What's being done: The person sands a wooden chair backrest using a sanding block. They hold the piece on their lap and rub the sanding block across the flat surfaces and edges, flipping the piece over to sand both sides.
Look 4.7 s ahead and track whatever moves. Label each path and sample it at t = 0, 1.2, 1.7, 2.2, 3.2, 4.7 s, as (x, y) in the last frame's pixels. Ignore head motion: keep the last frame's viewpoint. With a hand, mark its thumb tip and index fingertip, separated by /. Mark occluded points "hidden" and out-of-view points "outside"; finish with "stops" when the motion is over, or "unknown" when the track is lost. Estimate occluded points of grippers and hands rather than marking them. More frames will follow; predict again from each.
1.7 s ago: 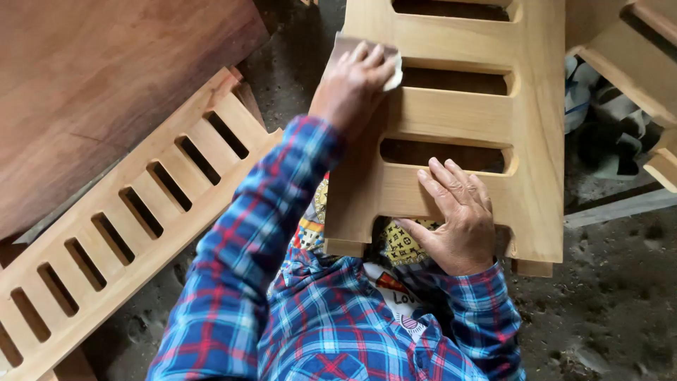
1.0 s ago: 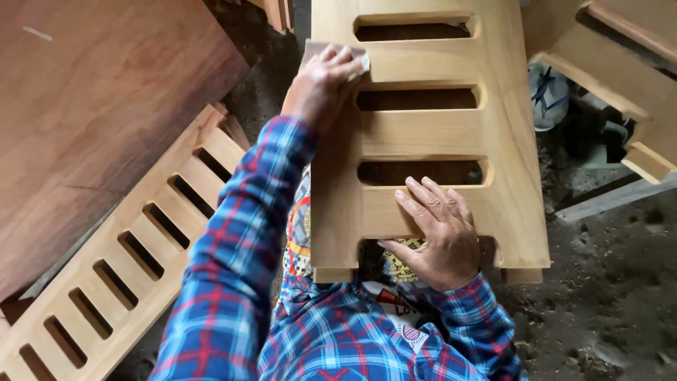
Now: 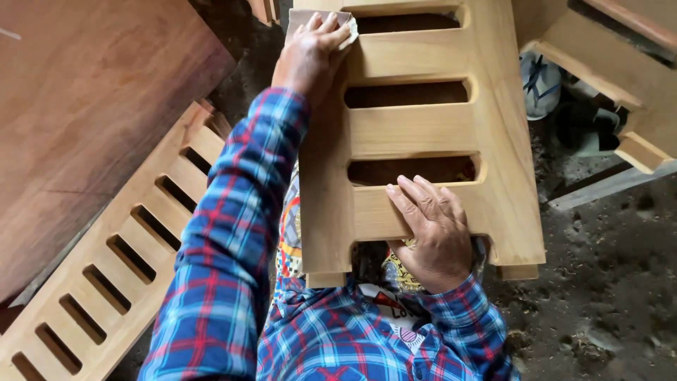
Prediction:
brown sandpaper sanding block: (322, 29) (334, 199) (311, 36) (319, 253) (318, 197) (324, 243)
left hand: (351, 43)/(351, 30) (330, 226)/(355, 197) (332, 50)/(341, 47) (337, 287)/(348, 254) (322, 215)/(339, 201) (342, 276)/(351, 240)
right hand: (405, 237)/(391, 189) (412, 227)/(392, 182) (407, 228)/(393, 176) (395, 225)/(390, 182) (391, 224)/(394, 178) (404, 219)/(395, 181)

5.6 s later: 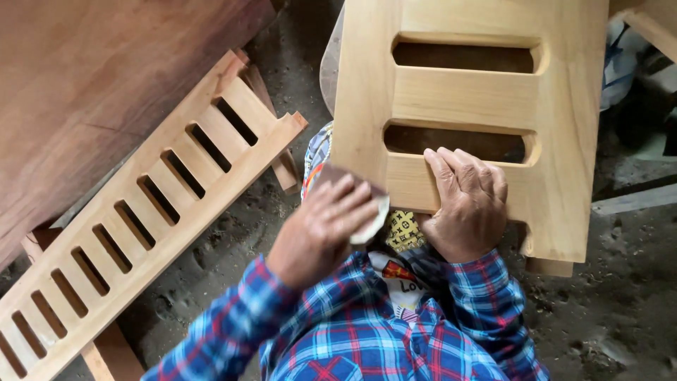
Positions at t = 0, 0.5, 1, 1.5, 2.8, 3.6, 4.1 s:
brown sandpaper sanding block: (352, 201) (350, 140) (356, 79) (346, 197) (365, 24) (364, 88) (365, 120)
left hand: (357, 229)/(376, 210) (356, 173)/(373, 135) (353, 114)/(385, 85) (351, 235)/(377, 199) (395, 47)/(396, 34) (359, 116)/(386, 89) (369, 158)/(391, 118)

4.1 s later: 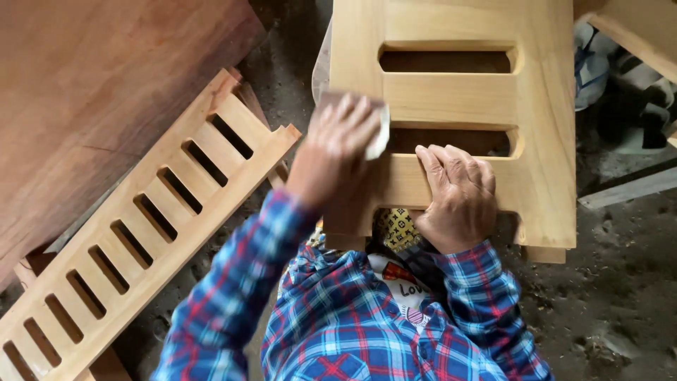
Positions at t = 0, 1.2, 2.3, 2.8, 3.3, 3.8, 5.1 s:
slotted wooden chair backrest: (449, 96) (449, 142) (450, 140) (451, 141) (452, 140) (452, 140) (447, 138)
brown sandpaper sanding block: (354, 123) (350, 196) (363, 152) (356, 44) (355, 150) (364, 121) (361, 36)
left hand: (360, 159)/(378, 119) (371, 237)/(380, 202) (364, 174)/(386, 156) (385, 66)/(388, 33) (359, 185)/(378, 150) (351, 129)/(389, 106) (367, 53)/(390, 26)
right hand: (417, 194)/(420, 148) (413, 235)/(412, 195) (427, 244)/(412, 192) (436, 244)/(416, 193) (417, 241)/(413, 191) (432, 243)/(413, 192) (429, 246)/(413, 189)

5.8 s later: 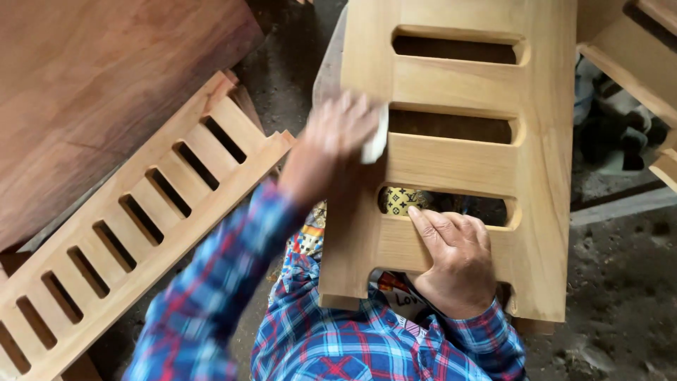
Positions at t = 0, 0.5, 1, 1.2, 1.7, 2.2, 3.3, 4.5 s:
slotted wooden chair backrest: (450, 159) (438, 126) (438, 131) (440, 134) (436, 126) (428, 98) (422, 116) (399, 82)
brown sandpaper sanding block: (354, 127) (315, 196) (321, 188) (468, 243) (299, 163) (335, 144) (450, 208) (409, 88)
left hand: (351, 135)/(378, 112) (328, 217)/(336, 189) (332, 214)/(348, 181) (457, 273)/(493, 250) (335, 193)/(324, 153) (362, 173)/(372, 152) (444, 236)/(472, 222) (329, 148)/(324, 118)
right hand: (425, 259)/(412, 209) (380, 218)/(379, 176) (513, 245)/(554, 218) (513, 248)/(540, 227) (512, 249)/(534, 234) (483, 219)/(514, 203) (481, 236)/(505, 189) (388, 118)/(379, 91)

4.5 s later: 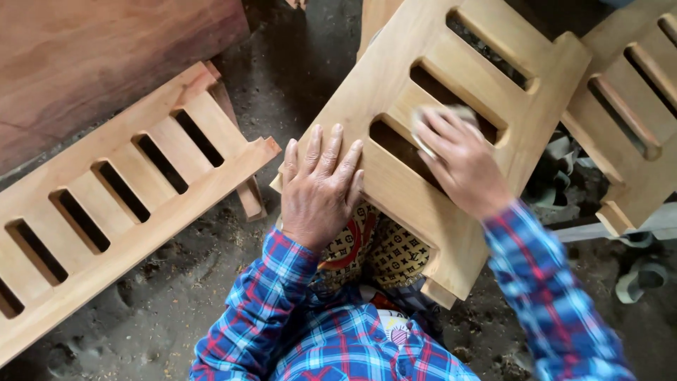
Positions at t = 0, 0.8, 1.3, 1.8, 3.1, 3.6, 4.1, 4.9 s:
slotted wooden chair backrest: (436, 121) (439, 115) (445, 121) (448, 122) (451, 127) (439, 121) (418, 107) (425, 106)
brown sandpaper sanding block: (444, 127) (451, 121) (449, 218) (535, 134) (510, 213) (534, 165) (459, 199) (471, 176)
left hand: (362, 173)/(360, 144) (359, 169)/(361, 140) (361, 169)/(362, 142) (363, 164)/(364, 140) (365, 165)/(366, 141) (334, 121)/(331, 99) (305, 65)/(295, 34) (395, 245)/(404, 187)
right hand: (420, 151)/(413, 125) (426, 143)/(422, 117) (433, 260)/(422, 220) (514, 149)/(518, 130) (483, 227)/(480, 227) (508, 174)/(511, 159) (426, 213)/(431, 194) (444, 186)/(436, 181)

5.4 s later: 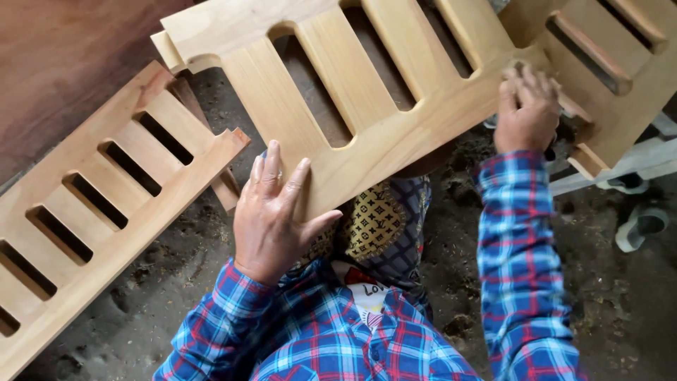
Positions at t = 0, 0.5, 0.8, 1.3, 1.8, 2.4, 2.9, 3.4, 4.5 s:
slotted wooden chair backrest: (349, 72) (338, 63) (337, 67) (336, 67) (328, 73) (329, 75) (339, 72) (341, 74) (318, 84)
brown sandpaper sanding block: (527, 80) (358, 162) (493, 106) (311, 176) (457, 109) (513, 90) (356, 172) (437, 122) (305, 173)
left hand: (340, 216)/(305, 164) (286, 198)/(257, 144) (262, 175)/(262, 146) (252, 164)/(259, 139) (249, 165)/(249, 131) (244, 166)/(248, 133) (246, 164)/(251, 134) (249, 163)/(252, 133) (264, 210)/(235, 134)
right hand: (508, 81)/(508, 69) (329, 185)/(325, 167) (468, 101)/(464, 108) (282, 208)/(279, 186) (439, 107)/(435, 102) (501, 93)/(496, 88) (324, 182)/(323, 178) (416, 135)/(410, 129) (277, 194)/(264, 186)

